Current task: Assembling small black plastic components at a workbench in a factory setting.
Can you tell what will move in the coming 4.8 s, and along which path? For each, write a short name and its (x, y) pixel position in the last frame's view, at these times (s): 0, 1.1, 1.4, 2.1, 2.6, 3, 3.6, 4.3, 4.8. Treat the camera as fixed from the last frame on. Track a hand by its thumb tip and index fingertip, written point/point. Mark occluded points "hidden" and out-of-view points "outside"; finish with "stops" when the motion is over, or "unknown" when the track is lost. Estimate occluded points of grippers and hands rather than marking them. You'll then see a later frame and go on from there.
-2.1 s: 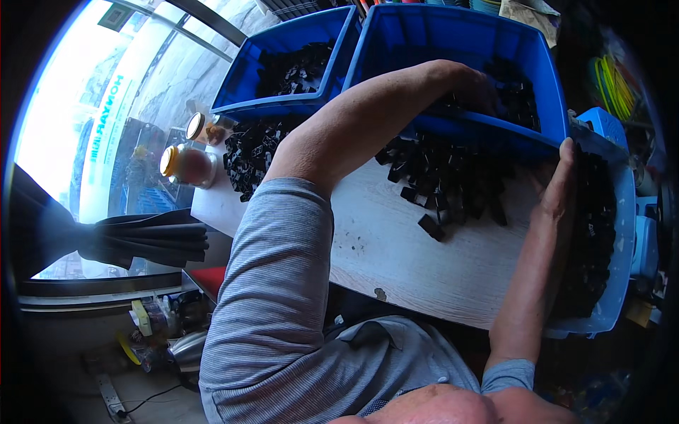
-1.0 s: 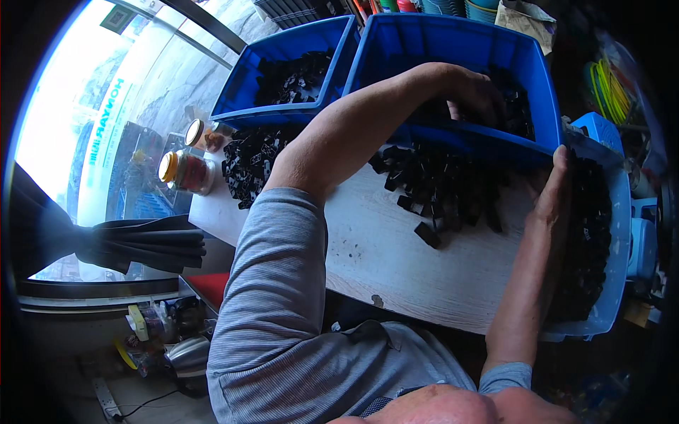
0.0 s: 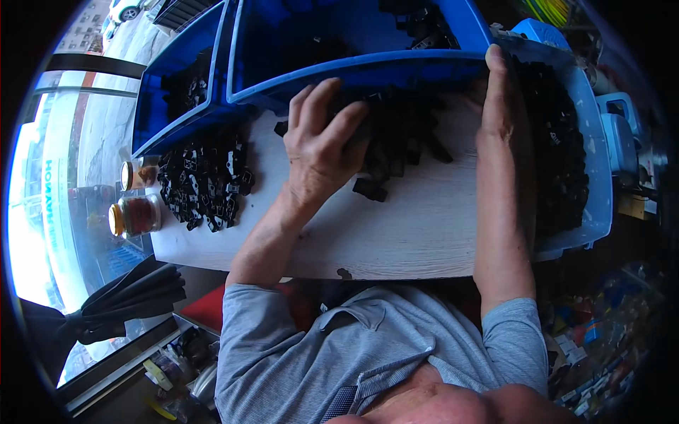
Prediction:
large blue plastic bin: (355, 42) (377, 22) (361, 21) (347, 19) (349, 18) (358, 30) (360, 44) (317, 73) (357, 47)
handful of black plastic parts: hidden (432, 42) (412, 38) (418, 48) (428, 36) outside (363, 85) hidden hidden
left hand: (357, 125)/(367, 102) (426, 30)/(431, 5) (444, 30)/(434, 15) (449, 63)/(442, 31) (444, 41)/(433, 29) outside (393, 123)/(403, 101) (415, 243)/(431, 226) (346, 117)/(346, 89)
right hand: (495, 55)/(527, 57) (496, 52)/(480, 50) (492, 51)/(480, 49) (500, 58)/(493, 54) (497, 55)/(495, 54) (488, 51)/(497, 50) (491, 54)/(497, 40) (510, 40)/(493, 39) (496, 48)/(494, 35)

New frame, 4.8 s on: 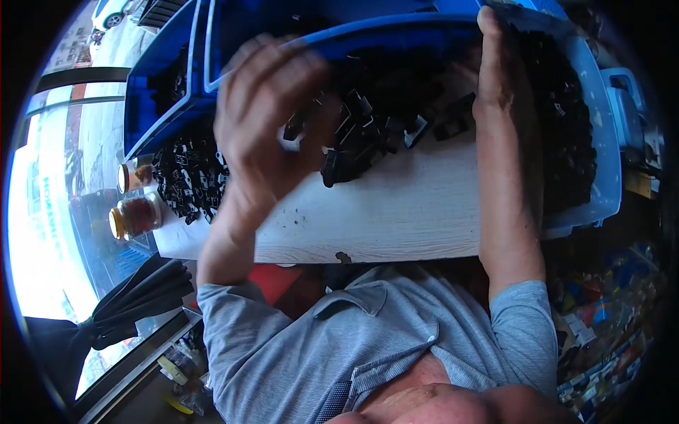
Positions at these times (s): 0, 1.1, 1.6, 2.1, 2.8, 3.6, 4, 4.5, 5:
large blue plastic bin: (337, 21) hidden (342, 16) (347, 13) (344, 2) (340, 0) (343, 12) (331, 31) (336, 27)
handful of black plastic parts: hidden hidden hidden hidden (391, 1) outside (332, 63) (350, 123) hidden
left hand: (327, 93)/(321, 63) (412, 28)/(418, 5) (401, 31)/(390, 4) (413, 27)/(418, 10) (415, 20)/(421, 11) outside (350, 83)/(350, 49) (364, 101)/(358, 74) (231, 175)/(225, 154)

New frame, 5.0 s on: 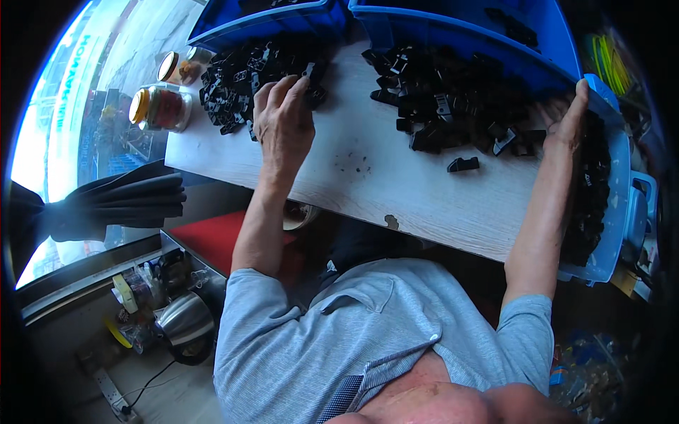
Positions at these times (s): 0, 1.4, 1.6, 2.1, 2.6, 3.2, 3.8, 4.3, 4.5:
large blue plastic bin: (472, 30) (465, 73) stops
small black plastic clip: hidden (355, 131) (354, 133) (359, 126) (355, 129) (377, 144) (455, 185) stops
black plastic housing: hidden (521, 134) (521, 134) (516, 137) (497, 161) (497, 164) (466, 185) stops
left hand: (301, 102)/(310, 78) (352, 133)/(363, 115) (356, 135)/(361, 122) (353, 140)/(352, 128) (350, 139)/(352, 124) (369, 154)/(374, 139) (442, 189)/(458, 178) (439, 190)/(460, 177) (441, 194)/(462, 183)
right hand: (582, 80)/(568, 89) (527, 147)/(537, 130) (520, 147)/(531, 126) (515, 148)/(527, 143) (504, 172)/(514, 168) (491, 177)/(501, 160) (459, 195)/(461, 174) (460, 192)/(459, 170) (464, 197)/(459, 172)

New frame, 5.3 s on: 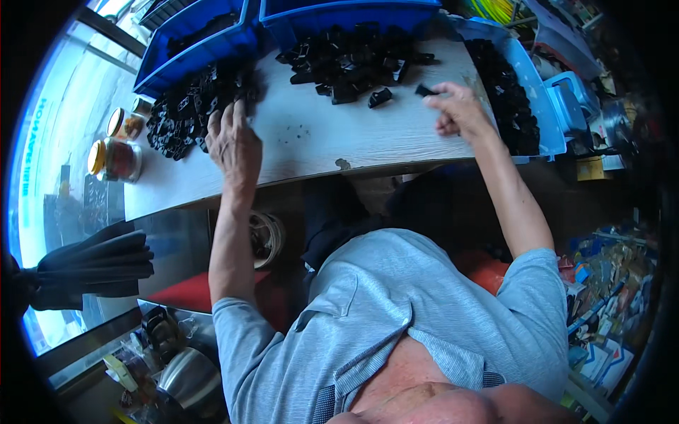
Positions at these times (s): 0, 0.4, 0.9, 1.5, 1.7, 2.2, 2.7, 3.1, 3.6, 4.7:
small black plastic clip: hidden hidden (261, 118) (321, 119) (337, 124) (397, 124) (396, 121) (397, 121) (396, 122) hidden
black plastic housing: (424, 59) (424, 59) (427, 62) (431, 74) (424, 95) (400, 124) (398, 120) (400, 119) (399, 121) (433, 86)
left hand: (244, 125)/(246, 102) (251, 133)/(253, 108) (255, 127)/(257, 110) (315, 131)/(317, 114) (330, 135)/(335, 118) (383, 133)/(400, 114) (381, 130)/(399, 110) (379, 129)/(396, 112) (382, 127)/(394, 111) (224, 139)/(216, 129)
right hand: (428, 98)/(432, 91) (453, 65)/(463, 60) (429, 69)/(436, 69) (433, 82)/(440, 73) (429, 103)/(434, 94) (407, 130)/(401, 119) (408, 126)/(400, 112) (406, 128)/(399, 111) (407, 126)/(398, 111) (437, 91)/(440, 88)

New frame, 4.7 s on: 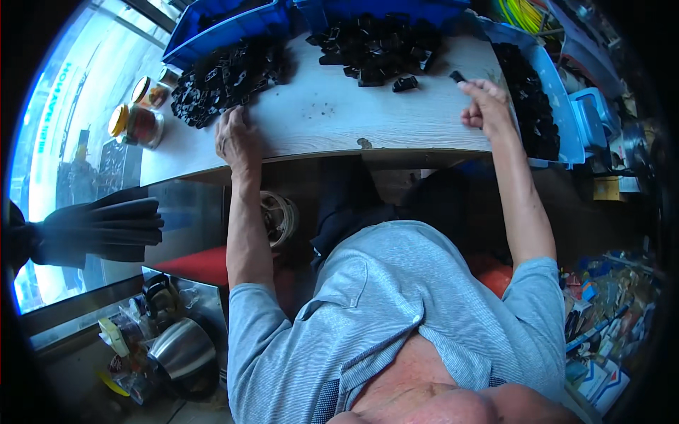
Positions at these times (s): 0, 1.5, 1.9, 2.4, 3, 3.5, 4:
small black plastic clip: hidden (355, 94) (356, 90) (356, 88) (359, 90) (365, 93) (373, 104)
black plastic housing: hidden hidden (381, 86) (373, 89) (373, 89) (378, 101) (382, 102)
left hand: (248, 113)/(241, 102) (353, 104)/(349, 90) (354, 100)/(351, 89) (356, 95)/(352, 83) (361, 92)/(361, 82) (359, 105)/(362, 90) (365, 110)/(374, 95)
right hand: (462, 85)/(465, 84) (397, 90)/(401, 84) (393, 95)/(397, 75) (380, 95)/(388, 90) (370, 101)/(378, 99) (372, 106)/(374, 85) (380, 113)/(375, 97)

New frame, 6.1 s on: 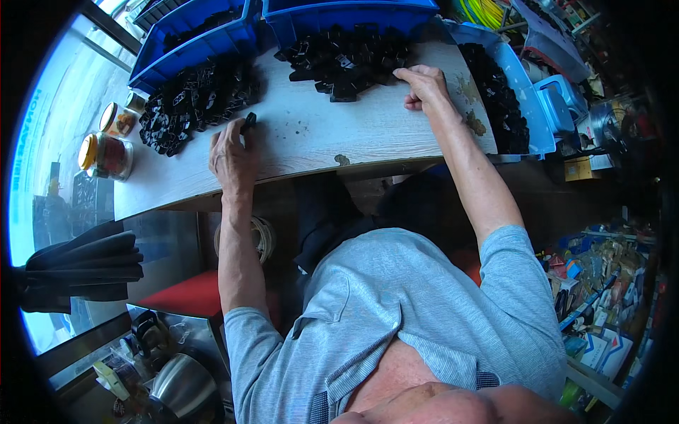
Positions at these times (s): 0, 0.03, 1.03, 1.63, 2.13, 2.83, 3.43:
small black plastic clip: (249, 122) (249, 123) (364, 110) (379, 112) hidden hidden hidden
black plastic housing: hidden hidden (381, 112) (387, 109) (388, 111) (424, 82) hidden
left hand: (246, 130)/(241, 121) (247, 130)/(243, 121) (356, 116)/(358, 100) (365, 114)/(380, 100) (367, 123)/(385, 105) (204, 139)/(203, 116) (234, 133)/(232, 114)
right hand: (393, 70)/(400, 74) (393, 71)/(400, 74) (383, 116)/(386, 102) (392, 118)/(384, 102) (390, 117)/(382, 106) (426, 88)/(431, 85) (421, 71)/(431, 59)

